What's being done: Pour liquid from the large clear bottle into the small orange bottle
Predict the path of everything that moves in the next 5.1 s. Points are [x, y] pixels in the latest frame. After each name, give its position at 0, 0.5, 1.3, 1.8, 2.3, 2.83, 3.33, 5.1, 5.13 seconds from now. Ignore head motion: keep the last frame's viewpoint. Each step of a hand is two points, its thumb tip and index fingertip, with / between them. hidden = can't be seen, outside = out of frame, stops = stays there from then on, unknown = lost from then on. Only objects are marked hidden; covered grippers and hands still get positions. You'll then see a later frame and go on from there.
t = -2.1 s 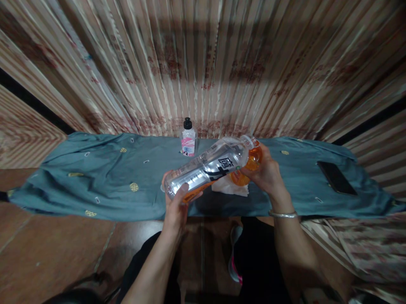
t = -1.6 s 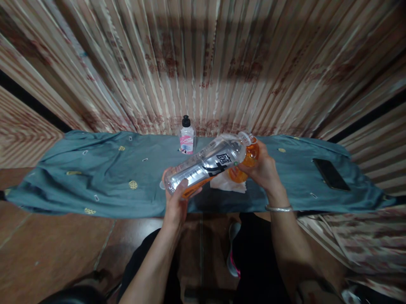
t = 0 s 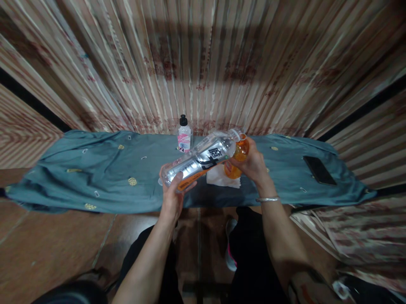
right hand: [229, 157]/[240, 137] [227, 158]/[239, 137] [226, 158]/[239, 137] [226, 157]/[243, 136] [225, 158]/[249, 132] stops

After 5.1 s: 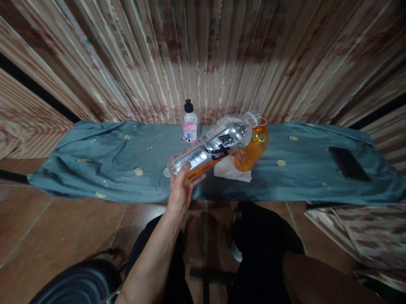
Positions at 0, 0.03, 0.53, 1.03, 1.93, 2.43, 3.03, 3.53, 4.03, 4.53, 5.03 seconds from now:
large clear bottle with silver label: [212, 147] [213, 147] [214, 145] [211, 147] [206, 148] [198, 149] [198, 148] [201, 148] stops
left hand: [193, 160]/[186, 153] [192, 160]/[186, 153] [192, 160]/[186, 153] [191, 160]/[184, 153] [187, 160]/[181, 154] [178, 160]/[175, 153] [177, 161]/[175, 154] [180, 161]/[179, 153] [179, 161]/[179, 153] [180, 161]/[178, 154] [179, 162]/[176, 155]

